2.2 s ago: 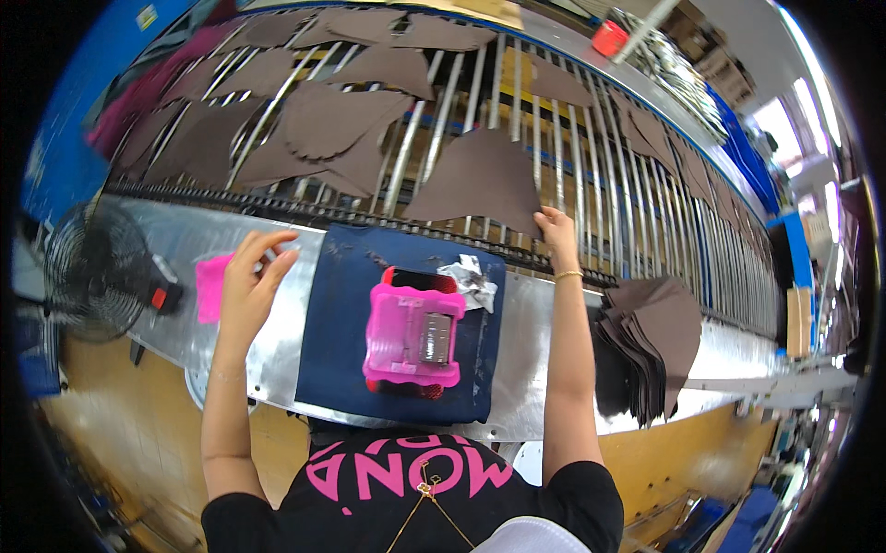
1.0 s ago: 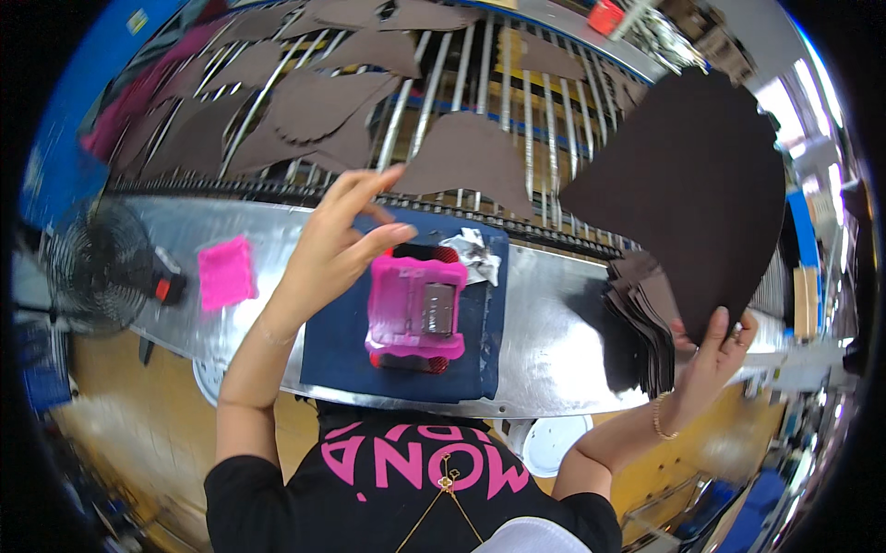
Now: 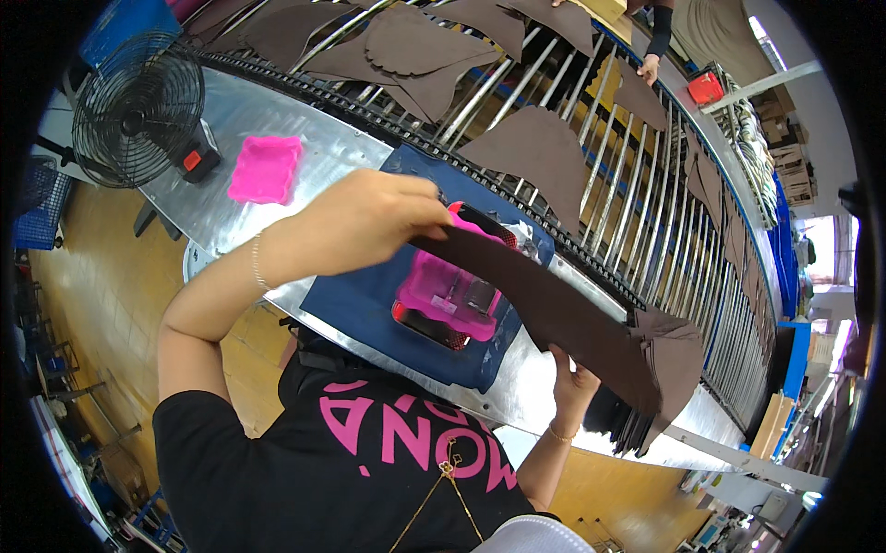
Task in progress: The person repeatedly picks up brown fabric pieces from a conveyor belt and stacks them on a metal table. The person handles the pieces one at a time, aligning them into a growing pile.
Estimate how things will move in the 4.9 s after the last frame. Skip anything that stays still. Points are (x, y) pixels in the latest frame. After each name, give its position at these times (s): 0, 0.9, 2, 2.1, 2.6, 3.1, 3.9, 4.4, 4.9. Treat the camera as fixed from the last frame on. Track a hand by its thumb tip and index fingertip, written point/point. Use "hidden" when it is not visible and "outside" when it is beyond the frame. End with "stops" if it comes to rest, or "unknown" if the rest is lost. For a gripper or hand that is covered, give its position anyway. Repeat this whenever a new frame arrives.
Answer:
brown fabric piece: (554, 304) (624, 132) (511, 134) stops
brown fabric piece: (676, 357) (676, 357) (672, 369) (672, 370) (732, 350) (571, 132) (606, 365) (701, 238) (547, 111)
left hand: (427, 234)/(434, 225) (494, 5)/outside (427, 126)/(440, 89) (431, 132)/(444, 94) (486, 175)/(507, 127) (317, 71)/(331, 60) (509, 283)/(509, 279) (755, 150)/(770, 156) (648, 35)/(706, 15)
right hand: (555, 347)/(560, 341) (642, 210)/(652, 208) (657, 412)/(661, 430) (657, 413)/(661, 430) (716, 415)/(723, 412) (537, 275)/(548, 265) (625, 404)/(627, 400) (714, 317)/(715, 317) (546, 146)/(545, 144)

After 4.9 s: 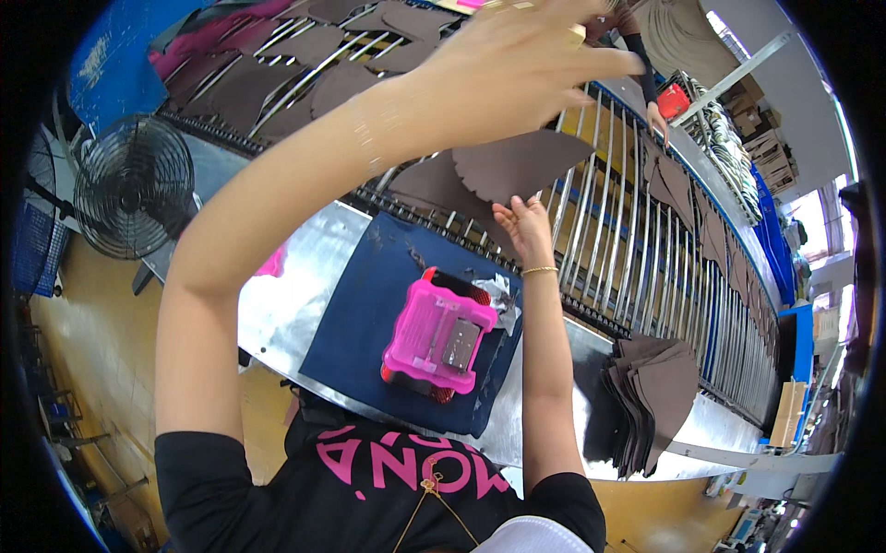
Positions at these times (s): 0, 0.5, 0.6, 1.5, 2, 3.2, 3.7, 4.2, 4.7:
brown fabric piece: (515, 163) (481, 166) (481, 166) (481, 166) (481, 166) (481, 166) (481, 166) hidden hidden
brown fabric piece: (669, 384) (669, 384) (669, 384) (674, 392) (662, 243) (641, 404) (539, 168) (479, 171) (460, 156)
brown fabric piece: hidden hidden hidden hidden hidden hidden (666, 390) (663, 394) (745, 310)
left hand: (587, 87)/(642, 51) (464, 136)/(502, 90) (470, 146)/(507, 102) (479, 209)/(524, 164) (497, 214)/(494, 204) (556, 378)/(590, 341) (504, 136)/(496, 125) (444, 152)/(426, 135) (552, 250)/(559, 210)
right hand: (518, 197)/(517, 195) (630, 303)/(627, 311) (669, 379)/(670, 388) (680, 439)/(686, 440) (653, 366)/(662, 351) (681, 466)/(683, 460) (673, 439)/(682, 441) (656, 448)/(661, 456) (737, 433)/(741, 421)

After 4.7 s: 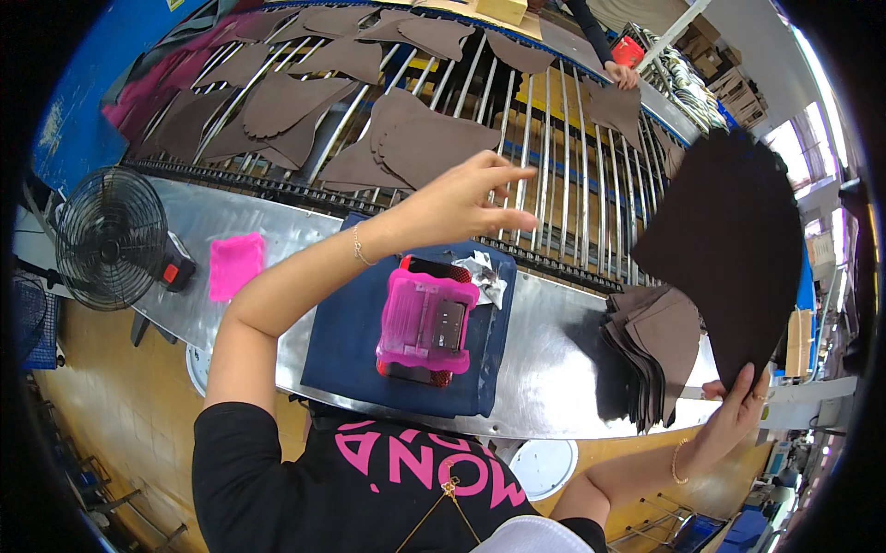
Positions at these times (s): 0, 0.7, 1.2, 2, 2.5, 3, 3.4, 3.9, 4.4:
brown fabric piece: (731, 242) (442, 175) (566, 326) (484, 45) (444, 77) (434, 72) stops
left hand: (520, 215)/(520, 175) (238, 238)/(236, 234) (417, 304)/(417, 295) (297, 243)/(280, 214) (266, 290)/(245, 269) (321, 221)/(315, 207) (343, 150)/(345, 159) (357, 155)/(357, 162) (353, 156)/(348, 165)
right hand: (747, 367)/(749, 355) (471, 308)/(473, 301) (569, 368)/(581, 356) (531, 92)/(535, 87) (481, 98)/(488, 94) (626, 135)/(629, 128) (708, 353)/(714, 347) (697, 378)/(701, 372) (674, 393)/(676, 400)

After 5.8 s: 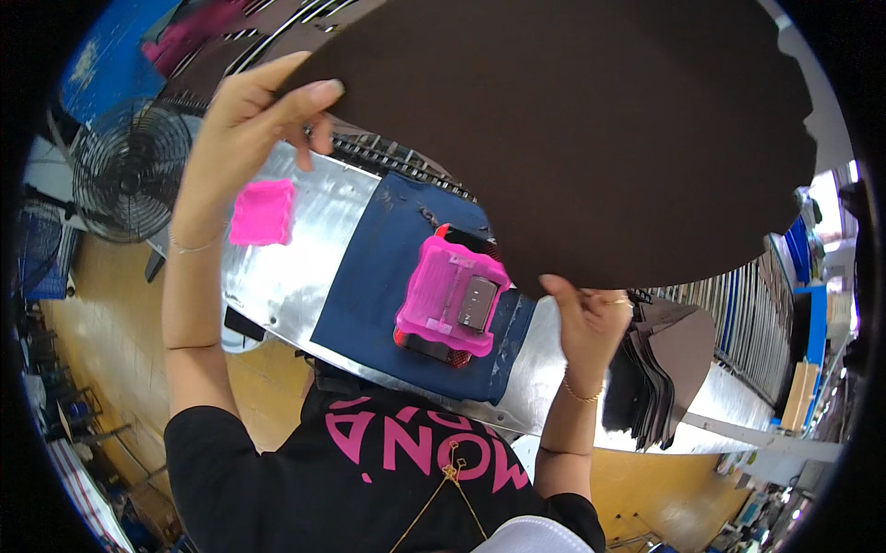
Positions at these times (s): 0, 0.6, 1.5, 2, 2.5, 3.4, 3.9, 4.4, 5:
brown fabric piece: (574, 138) (541, 284) (567, 173) (543, 167) stops
brown fabric piece: (685, 353) (685, 353) (685, 353) (685, 353) (686, 358) (527, 150) (557, 333) (662, 330) (533, 149)
left hand: (335, 86)/(349, 86) (372, 242)/(369, 235) (377, 161)/(378, 137) (368, 162)/(371, 134) (395, 179)/(403, 146) (270, 148)/(281, 127) (429, 263)/(438, 256) (590, 248)/(587, 238) (355, 124)/(343, 90)
right hand: (547, 276)/(560, 274) (557, 335)/(554, 322) (615, 224)/(618, 218) (694, 369)/(700, 375) (684, 408)/(693, 418) (498, 287)/(509, 272) (570, 366)/(575, 358) (728, 367)/(739, 352) (577, 180)/(578, 179)

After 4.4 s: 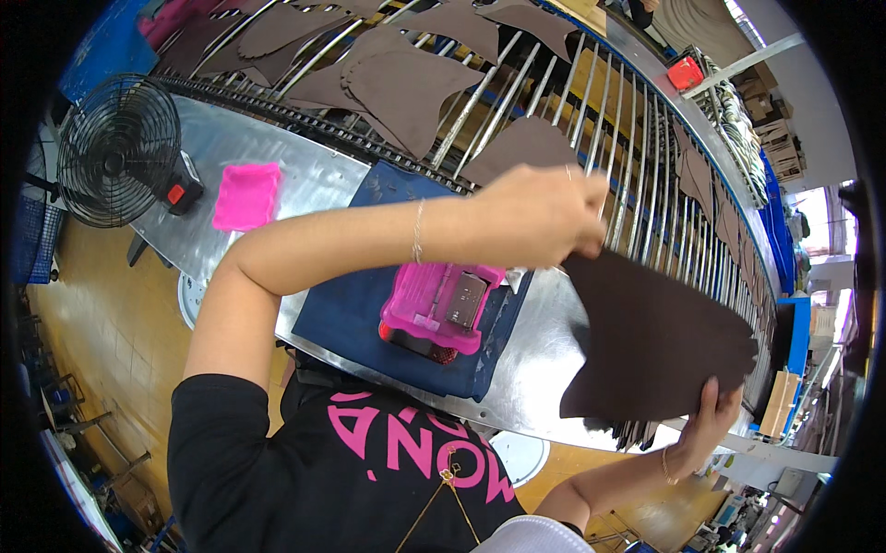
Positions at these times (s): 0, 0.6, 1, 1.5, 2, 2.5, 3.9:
brown fabric piece: (658, 339) (528, 145) (526, 154) stops
brown fabric piece: (670, 354) (670, 354) (670, 354) (665, 361) (737, 251) (482, 144) (561, 131)
left hand: (584, 250)/(582, 240) (348, 110)/(338, 74) (358, 121)/(356, 86) (408, 138)/(411, 103) (503, 181)/(512, 127) (247, 148)/(257, 137) (516, 122)/(520, 105)
right hand: (714, 374)/(725, 360) (570, 178)/(570, 178) (667, 307)/(670, 307) (662, 413)/(669, 424) (723, 384)/(730, 372) (476, 294)/(486, 285) (668, 411)/(675, 417)

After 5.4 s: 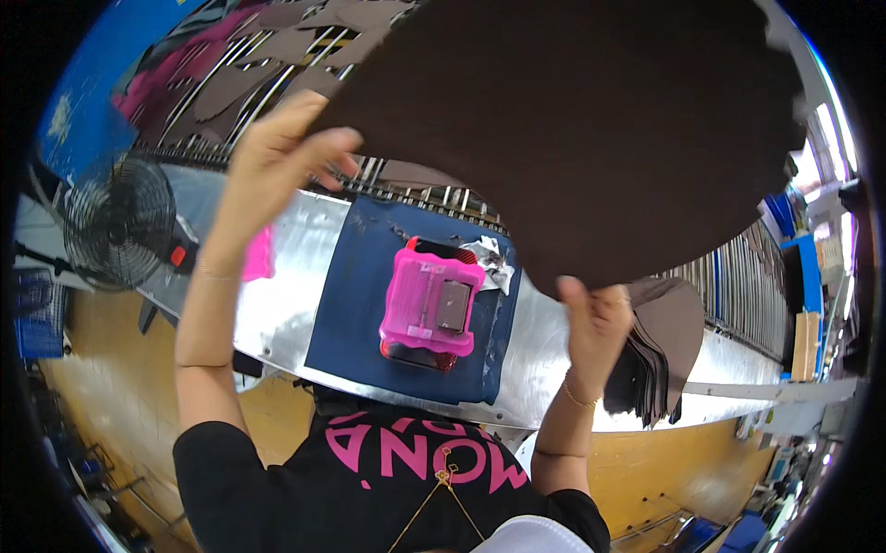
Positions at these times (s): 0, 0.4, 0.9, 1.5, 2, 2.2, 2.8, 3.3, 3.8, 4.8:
brown fabric piece: (581, 131) (440, 187) (592, 372) (609, 225) (461, 113) (462, 126) (450, 119) stops
brown fabric piece: (673, 325) (673, 325) (673, 325) (673, 325) (673, 325) (674, 314) (737, 231) (450, 141) (492, 284) (564, 143)
left hand: (366, 150)/(378, 136) (254, 230)/(257, 230) (441, 302)/(443, 297) (550, 176)/(549, 171) (435, 136)/(436, 134) (435, 138)/(430, 138) (524, 189)/(521, 149) (226, 182)/(232, 167) (348, 261)/(350, 258) (329, 211)/(326, 186)
right hand: (581, 283)/(590, 268) (487, 298)/(484, 290) (608, 380)/(615, 372) (721, 305)/(736, 284) (668, 377)/(677, 384) (673, 379)/(680, 391) (743, 350)/(743, 340) (475, 283)/(482, 274) (539, 322)/(534, 320) (615, 198)/(615, 191)

